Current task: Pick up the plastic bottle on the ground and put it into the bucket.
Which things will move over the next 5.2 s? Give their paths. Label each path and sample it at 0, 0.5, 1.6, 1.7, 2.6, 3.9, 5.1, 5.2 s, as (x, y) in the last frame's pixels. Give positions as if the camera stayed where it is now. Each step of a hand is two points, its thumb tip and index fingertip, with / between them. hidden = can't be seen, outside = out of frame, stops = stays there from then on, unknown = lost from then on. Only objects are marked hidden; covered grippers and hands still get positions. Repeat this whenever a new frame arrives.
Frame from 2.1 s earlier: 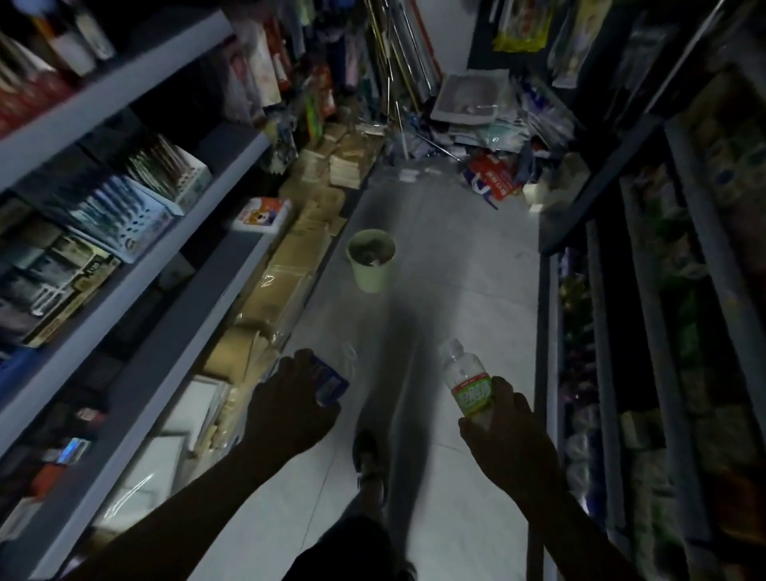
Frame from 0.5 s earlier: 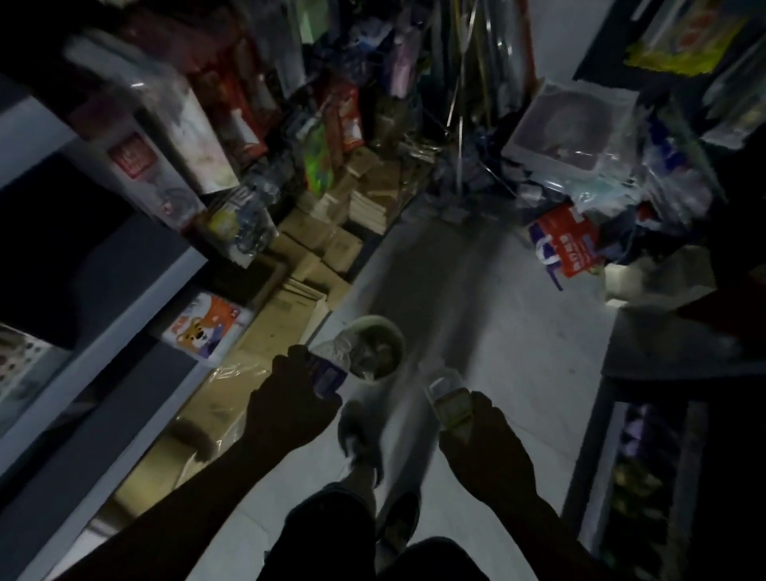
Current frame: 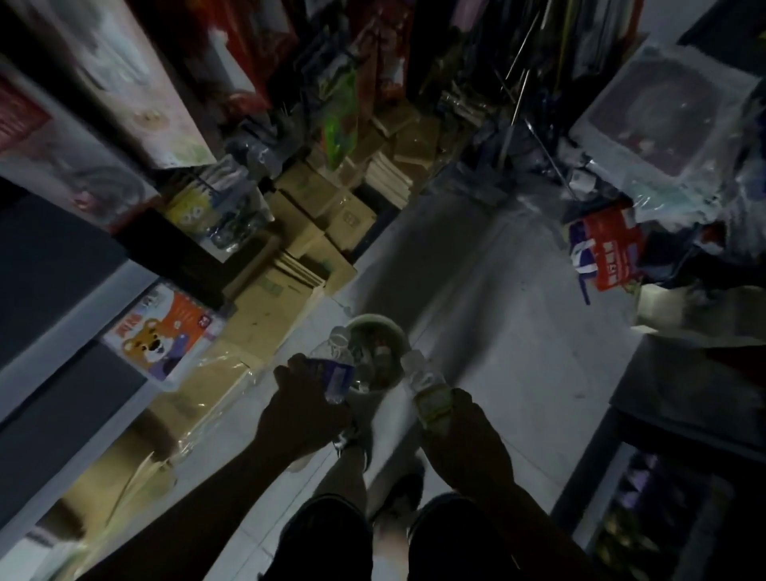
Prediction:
clear bottle with dark blue label: (332, 374) (368, 353) (379, 336) (379, 336) hidden hidden hidden hidden
clear bottle with green and yellow label: (430, 394) (401, 359) (391, 328) (391, 328) hidden hidden hidden hidden
left hand: (346, 404)/(309, 363) (385, 357)/(353, 354) (388, 341)/(368, 348) (387, 339)/(363, 342) outside unknown
right hand: (422, 428)/(442, 404) (398, 379)/(411, 371) (407, 349)/(414, 340) (413, 344)/(416, 325) outside unknown

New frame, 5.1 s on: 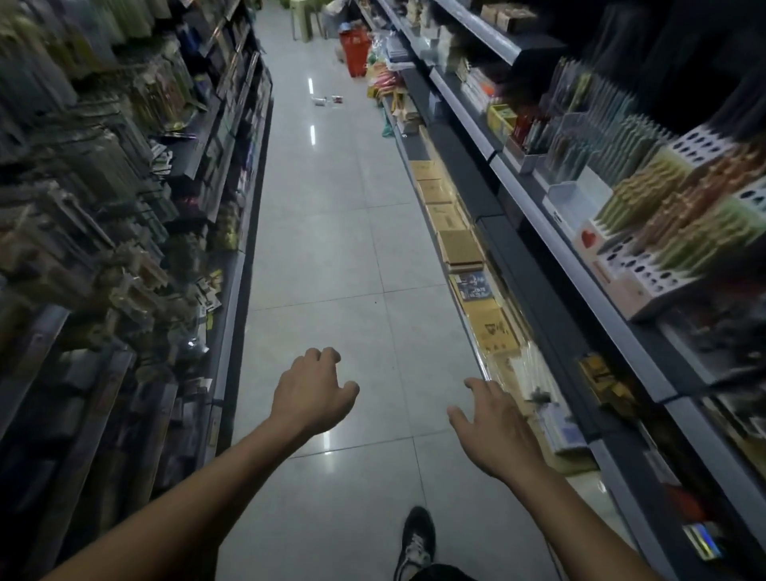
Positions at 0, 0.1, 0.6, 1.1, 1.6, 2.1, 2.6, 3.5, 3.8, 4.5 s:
left hand: (350, 379)/(335, 353) (353, 348)/(337, 326) (290, 255)/(275, 247) (279, 169)/(271, 165) (315, 127)/(308, 126) (301, 99)/(293, 100) (287, 65)/(282, 66) (302, 37)/(296, 40) (293, 29)/(287, 32) (295, 6)/(292, 7)
right hand: (452, 400)/(466, 374) (446, 363)/(458, 340) (371, 237)/(379, 225) (350, 173)/(361, 169) (368, 130)/(378, 131) (342, 85)/(350, 86) (331, 65)/(339, 67) (337, 34)/(342, 36) (325, 25)/(330, 27) (328, 16)/(334, 19)

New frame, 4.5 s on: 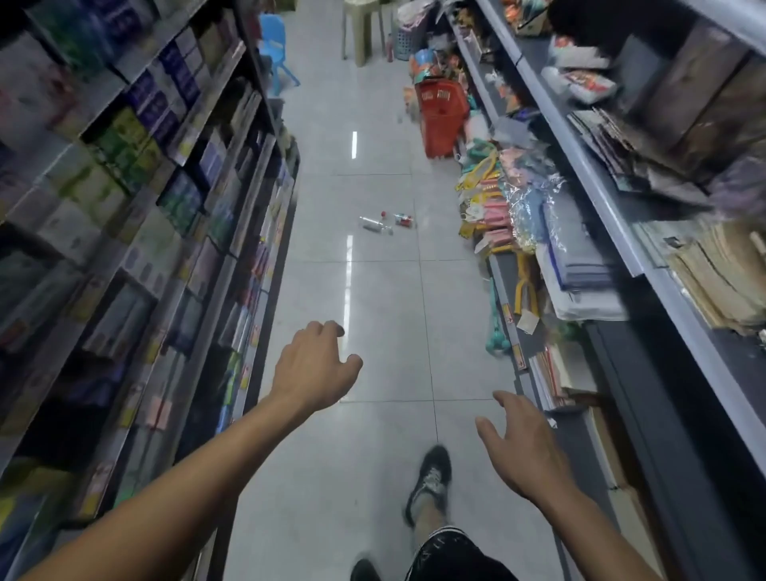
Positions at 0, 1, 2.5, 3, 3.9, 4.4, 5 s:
clear bottle with white label and red characters: (375, 225) (375, 225) (375, 225) (375, 225) (368, 222) (367, 184) (317, 94)
red-capped bottle with landscape label: (400, 219) (400, 219) (400, 219) (400, 219) (395, 219) (392, 183) (345, 89)
left hand: (353, 351)/(339, 325) (351, 174)/(338, 171) (374, 80)/(366, 84) (377, 118)/(373, 122) (383, 216)/(371, 218) (377, 176)/(365, 181) (328, 86)/(311, 85)
right hand: (482, 412)/(495, 389) (428, 172)/(434, 168) (413, 85)/(417, 90) (400, 123)/(404, 129) (401, 218)/(403, 215) (394, 181)/(399, 180) (349, 85)/(351, 83)

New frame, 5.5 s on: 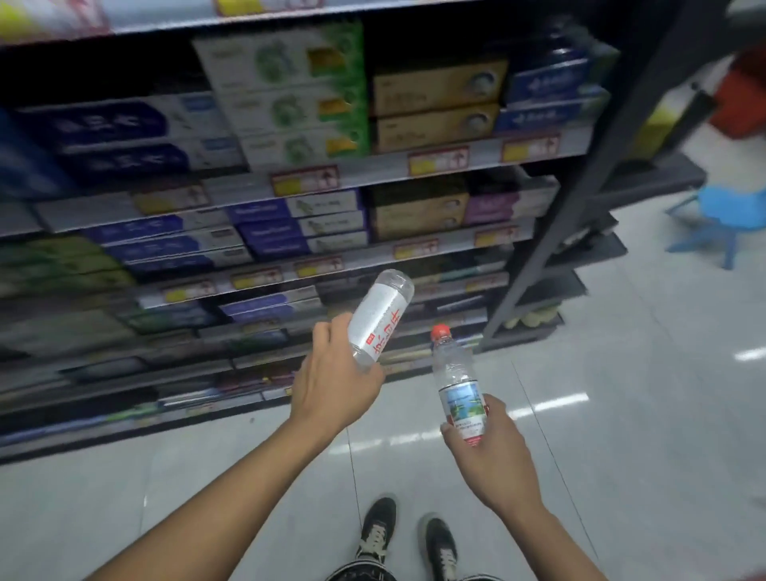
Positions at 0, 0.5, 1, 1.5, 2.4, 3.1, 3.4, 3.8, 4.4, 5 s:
clear bottle with white label and red characters: (379, 316) (230, 424) outside outside outside hidden hidden hidden hidden hidden
red-capped bottle with landscape label: (458, 387) (367, 396) outside outside outside outside outside outside outside outside
left hand: (379, 361)/(354, 315) (260, 467)/(193, 446) outside outside outside unknown
right hand: (448, 424)/(469, 407) (377, 440)/(389, 402) outside outside outside outside outside outside outside outside

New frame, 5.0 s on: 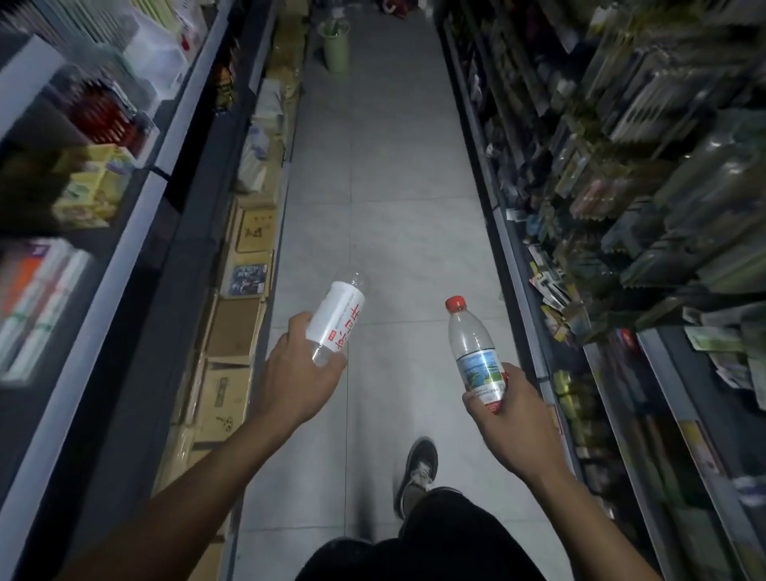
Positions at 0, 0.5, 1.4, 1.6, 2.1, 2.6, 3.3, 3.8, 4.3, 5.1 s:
clear bottle with white label and red characters: (336, 317) (322, 226) (338, 56) (348, 43) (346, 16) outside outside outside outside outside
red-capped bottle with landscape label: (475, 356) (426, 194) (419, 73) (427, 48) outside outside outside outside outside outside
left hand: (343, 355)/(314, 316) (333, 253)/(304, 229) (343, 77)/(325, 56) (352, 60)/(336, 44) (352, 30)/(334, 14) outside outside outside outside outside
right hand: (468, 394)/(488, 376) (426, 220)/(439, 211) (412, 86)/(427, 86) (421, 59)/(434, 60) (412, 1)/(423, 3) outside outside outside outside outside

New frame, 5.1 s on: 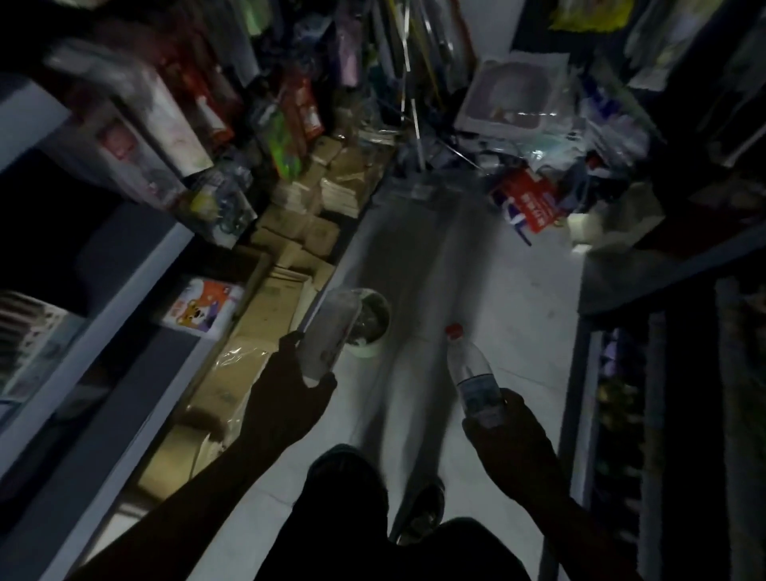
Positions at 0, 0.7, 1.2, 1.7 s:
clear bottle with white label and red characters: (328, 334) (307, 265) (340, 293) (344, 303)
red-capped bottle with landscape label: (474, 380) (381, 272) (375, 292) (372, 301)
left hand: (335, 375)/(304, 332) (314, 275)/(295, 270) (345, 297)/(330, 297) (353, 310)/(335, 308)
right hand: (462, 420)/(493, 392) (377, 284)/(398, 278) (372, 295)/(383, 304) (364, 311)/(380, 301)

